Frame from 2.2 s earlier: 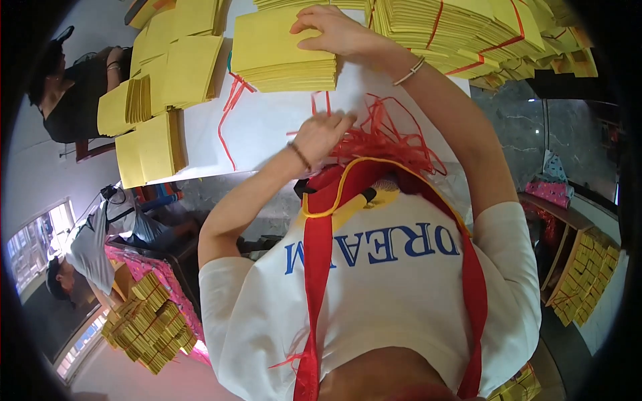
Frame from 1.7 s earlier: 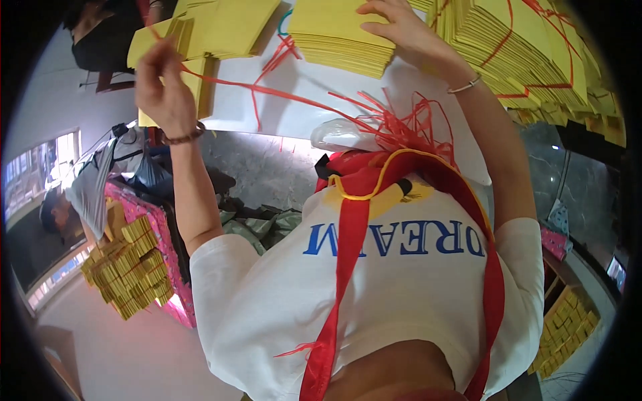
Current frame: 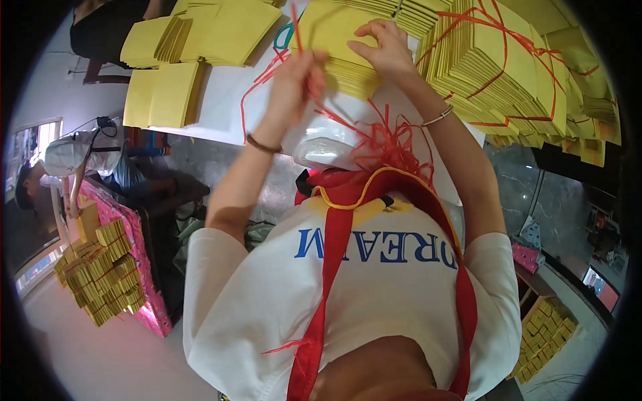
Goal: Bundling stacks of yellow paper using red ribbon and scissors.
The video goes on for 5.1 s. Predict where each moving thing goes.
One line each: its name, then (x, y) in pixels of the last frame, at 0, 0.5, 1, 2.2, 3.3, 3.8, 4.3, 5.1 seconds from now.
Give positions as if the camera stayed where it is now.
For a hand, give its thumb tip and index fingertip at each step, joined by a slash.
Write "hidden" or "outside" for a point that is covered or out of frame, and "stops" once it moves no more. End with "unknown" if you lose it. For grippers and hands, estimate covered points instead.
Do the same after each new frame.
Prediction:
stack of yellow paper: (341, 45) (341, 45) (341, 45) (341, 45) (338, 58) (338, 53) (336, 80) (379, 154)
red tying ribbon: (326, 110) (313, 34) (312, 59) (344, 43) (333, 54) (323, 48) (347, 93) (445, 63)
right hand: (351, 47)/(359, 34) (350, 50)/(359, 39) (354, 44)/(355, 39) outside/(363, 2) (364, 48)/(354, 54) (371, 43)/(357, 47) (364, 55)/(357, 51) (441, 83)/(421, 79)

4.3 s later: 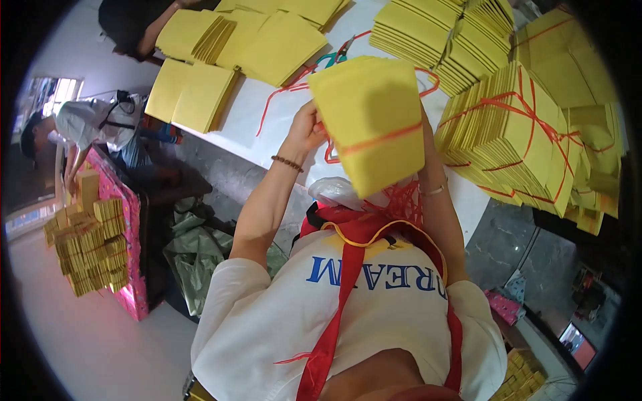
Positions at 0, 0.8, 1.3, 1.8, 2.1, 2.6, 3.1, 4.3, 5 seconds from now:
stack of yellow paper: (371, 122) (411, 237) (419, 264) (399, 307) (406, 287) (418, 247) (403, 256) (414, 229) (418, 210)
red tying ribbon: (379, 139) (477, 141) (402, 127) (362, 172) (389, 184) (387, 180) (377, 198) (425, 119) (388, 225)
left hand: (319, 96)/(330, 100) (369, 147)/(382, 149) (378, 150)/(394, 156) (374, 125)/(396, 104) (454, 150)/(480, 136) (423, 150)/(448, 133) (392, 158)/(417, 144) (452, 76)/(466, 67) (388, 216)/(415, 161)
right hand: (403, 105)/(397, 98) (469, 156)/(452, 147) (430, 132)/(424, 144) (407, 157)/(390, 165) (415, 158)/(394, 148) (431, 143)/(411, 138) (441, 142)/(419, 139) (444, 150)/(422, 154) (420, 151)/(398, 147)

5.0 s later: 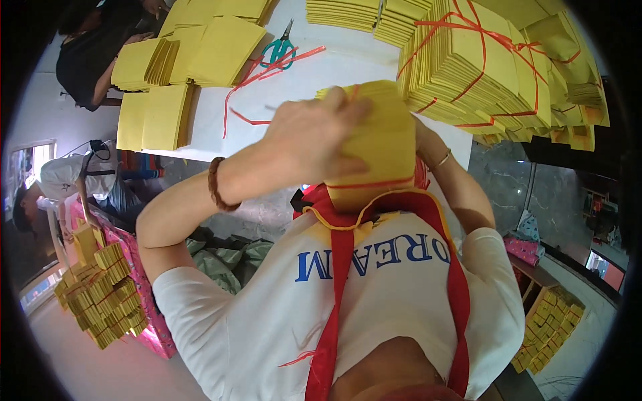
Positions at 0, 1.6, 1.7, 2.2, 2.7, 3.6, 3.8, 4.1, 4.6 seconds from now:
stack of yellow paper: (373, 145) (289, 82) (290, 81) (285, 80) (287, 77) (298, 78) (295, 78) (302, 84) (303, 80)
red tying ribbon: (366, 184) (270, 97) (270, 97) (267, 92) (271, 88) (299, 77) (293, 76) (303, 90) (301, 89)
left hand: (357, 171)/(364, 107) (244, 73)/(250, 81) (246, 74)/(250, 83) (242, 76)/(239, 82) (242, 75)/(231, 83) (229, 77)/(239, 66) (244, 50)/(259, 39) (305, 64)/(321, 52) (306, 62)/(319, 54)
right hand: (377, 105)/(356, 109) (360, 91)/(358, 81) (363, 89)/(359, 82) (356, 80)/(356, 57) (346, 52)/(344, 53) (331, 63)/(323, 46) (334, 57)/(320, 52) (346, 53)/(328, 40) (359, 29)/(363, 20)

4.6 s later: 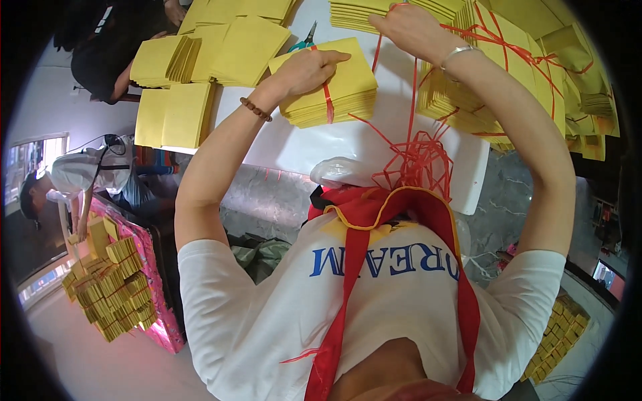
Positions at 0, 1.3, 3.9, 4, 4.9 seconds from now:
red tying ribbon: (327, 92) (328, 86) (323, 75) (323, 76) (328, 79)
left hand: (333, 66)/(345, 59) (325, 38)/(343, 50) (295, 39)/(290, 18) (296, 39)/(288, 12) (265, 60)/(237, 50)
right hand: (385, 36)/(388, 26) (408, 67)/(405, 76) (312, 56)/(306, 55) (311, 57)/(305, 55) (307, 61)/(305, 59)

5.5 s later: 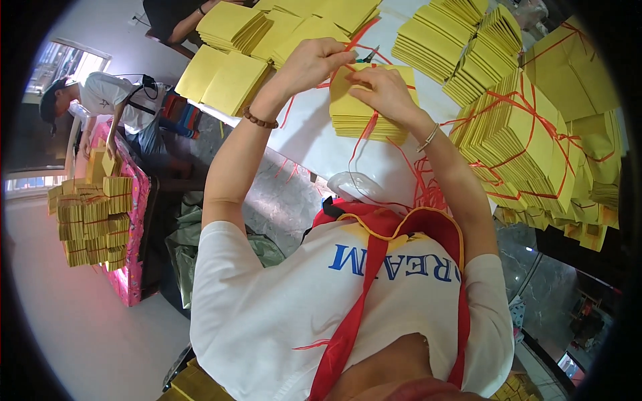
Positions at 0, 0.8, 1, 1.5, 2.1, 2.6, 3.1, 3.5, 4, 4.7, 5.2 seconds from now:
red tying ribbon: (373, 115) (377, 96) (376, 90) (374, 81) (375, 82) (369, 85) (372, 99) (375, 106) (353, 82) (359, 69) (361, 76)
left hand: (352, 57)/(348, 60) (344, 63)/(346, 55) (351, 80)/(353, 64) (353, 75)/(349, 76) (348, 65)/(353, 64) (333, 79)/(339, 77) (330, 75)/(338, 70) (348, 67)/(374, 48) (338, 72)/(342, 61) (358, 81)/(352, 81) (354, 76)/(349, 73)
right hand: (354, 87)/(352, 76) (354, 75)/(355, 75) (359, 69)/(356, 72) (373, 58)/(378, 59) (377, 80)/(385, 86) (380, 86)/(389, 89) (345, 83)/(344, 82) (346, 79)/(346, 76) (346, 76)/(350, 82) (354, 63)/(354, 65) (355, 62)/(357, 71)

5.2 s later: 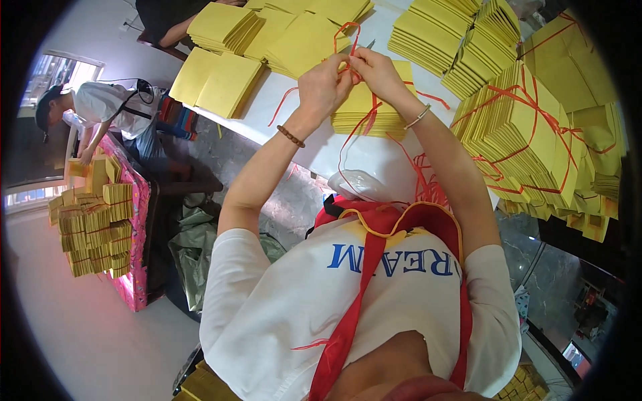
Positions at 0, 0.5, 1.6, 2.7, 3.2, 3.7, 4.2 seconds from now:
stack of yellow paper: (371, 102) (371, 102) (371, 102) (374, 97) (401, 133) (394, 133) (394, 133)
red tying ribbon: (356, 72) (354, 77) (358, 80) (376, 84) (403, 126) (393, 127) (382, 119)
teal-handled scissors: (368, 46) (368, 46) (368, 46) (368, 46) (368, 46) (370, 56) (284, 25)
left hand: (349, 73)/(343, 70) (343, 77)/(339, 77) (344, 60)/(344, 61) (344, 104)/(340, 91) (336, 59)/(340, 57) (366, 61)/(360, 41) (308, 20)/(309, 6)
right hand: (349, 58)/(352, 67) (352, 74)/(358, 58) (366, 78)/(371, 88) (425, 105)/(404, 102) (454, 144)/(436, 129) (384, 96)/(386, 91) (351, 84)/(359, 92)

